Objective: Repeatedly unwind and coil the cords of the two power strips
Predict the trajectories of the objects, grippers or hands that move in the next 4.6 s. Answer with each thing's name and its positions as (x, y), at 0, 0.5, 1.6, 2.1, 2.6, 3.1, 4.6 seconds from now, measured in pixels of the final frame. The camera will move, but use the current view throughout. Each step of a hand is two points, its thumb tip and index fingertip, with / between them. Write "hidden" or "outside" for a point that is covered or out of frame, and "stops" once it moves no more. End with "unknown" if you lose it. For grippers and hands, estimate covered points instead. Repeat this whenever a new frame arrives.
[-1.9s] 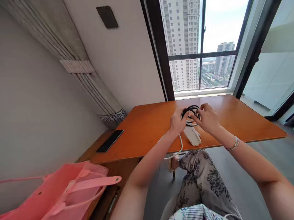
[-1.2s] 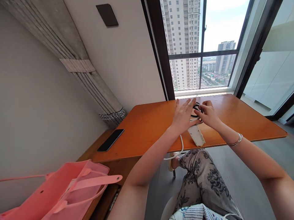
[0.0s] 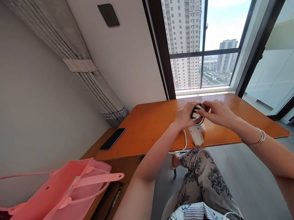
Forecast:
cream power strip with black cord: (196, 135) (202, 134) hidden (160, 129) (157, 124) (140, 121) (139, 123)
white power strip with white cord: (202, 127) hidden (171, 127) (167, 134) (165, 128) (149, 124) (147, 125)
left hand: (200, 117)/(200, 103) (195, 122)/(187, 101) unknown
right hand: (196, 110)/(204, 113) (192, 98)/(196, 101) (171, 147)/(169, 134) (166, 157)/(161, 147) (179, 144)/(176, 145) (188, 137)/(186, 132) (185, 139)/(186, 130)

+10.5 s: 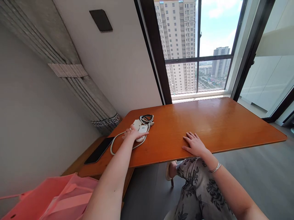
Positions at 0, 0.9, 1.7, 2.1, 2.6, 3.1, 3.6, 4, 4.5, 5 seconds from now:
cream power strip with black cord: (134, 127) (161, 125) (173, 127) (172, 125) (166, 127) (166, 126) (167, 127) (166, 127) (166, 127) (171, 126)
white power strip with white cord: (142, 132) (165, 133) (175, 135) (175, 132) (167, 135) (173, 135) (170, 136) (168, 136) (168, 134) (174, 132)
left hand: (148, 132)/(133, 126) (168, 137)/(161, 122) (175, 142)/(174, 123) (178, 136)/(175, 122) (186, 122)/(184, 116) (183, 122)/(184, 116) (183, 123)/(185, 117) (182, 120)/(182, 117) (182, 114)/(178, 111) unknown
right hand: (182, 147)/(183, 137) (185, 142)/(189, 129) unknown

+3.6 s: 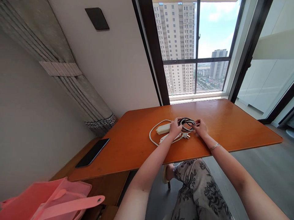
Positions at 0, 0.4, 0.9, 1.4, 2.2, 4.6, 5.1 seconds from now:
cream power strip with black cord: (164, 128) (163, 129) (163, 129) (168, 128) (166, 128) (155, 124) (153, 124)
white power strip with white cord: (167, 138) (165, 138) (165, 136) (172, 134) (176, 132) (177, 130) (178, 133)
left hand: (181, 125)/(182, 119) (180, 122)/(180, 118) (179, 116)/(175, 113) unknown
right hand: (191, 125)/(195, 122) (191, 121)/(192, 122) (193, 120)/(192, 121) (199, 118)/(199, 116) (199, 118)/(200, 116) (208, 114)/(204, 119) (210, 117)/(208, 118)

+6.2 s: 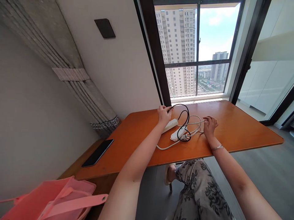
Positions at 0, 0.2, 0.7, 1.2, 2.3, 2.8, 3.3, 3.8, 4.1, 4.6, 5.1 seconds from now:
left hand: (172, 108)/(172, 107) (174, 109)/(175, 107) (187, 117)/(192, 112) (195, 128)/(194, 130) (179, 124)/(180, 124) (188, 128)/(189, 129) (191, 133)/(192, 134) (188, 129)/(190, 132) (176, 125)/(178, 123) (180, 121)/(179, 114) (180, 119)/(180, 117)
right hand: (206, 120)/(203, 118) (202, 121)/(200, 117) (203, 120)/(200, 120) (212, 117)/(208, 119) (215, 116)/(213, 118) (220, 119)/(217, 117) (211, 119)/(209, 119) (226, 117)/(221, 118) (250, 115)/(244, 115) (224, 123)/(222, 124) (217, 129)/(219, 125)

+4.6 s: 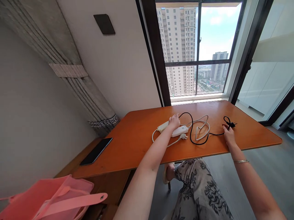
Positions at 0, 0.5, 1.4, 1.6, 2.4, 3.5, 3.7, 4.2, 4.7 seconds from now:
cream power strip with black cord: (165, 125) (164, 127) (171, 123) (171, 138) (181, 144) (184, 146) (186, 145) (185, 145) (187, 151)
left hand: (180, 120)/(179, 114) (180, 118)/(180, 117) (170, 100)/(171, 105) (174, 106)/(174, 111) (180, 115)/(178, 120) (188, 110)/(189, 118) (185, 109)/(192, 120) (188, 112)/(187, 122) (188, 115)/(185, 126)
right hand: (224, 123)/(222, 124) (216, 129)/(219, 125) (216, 129)/(224, 123) unknown

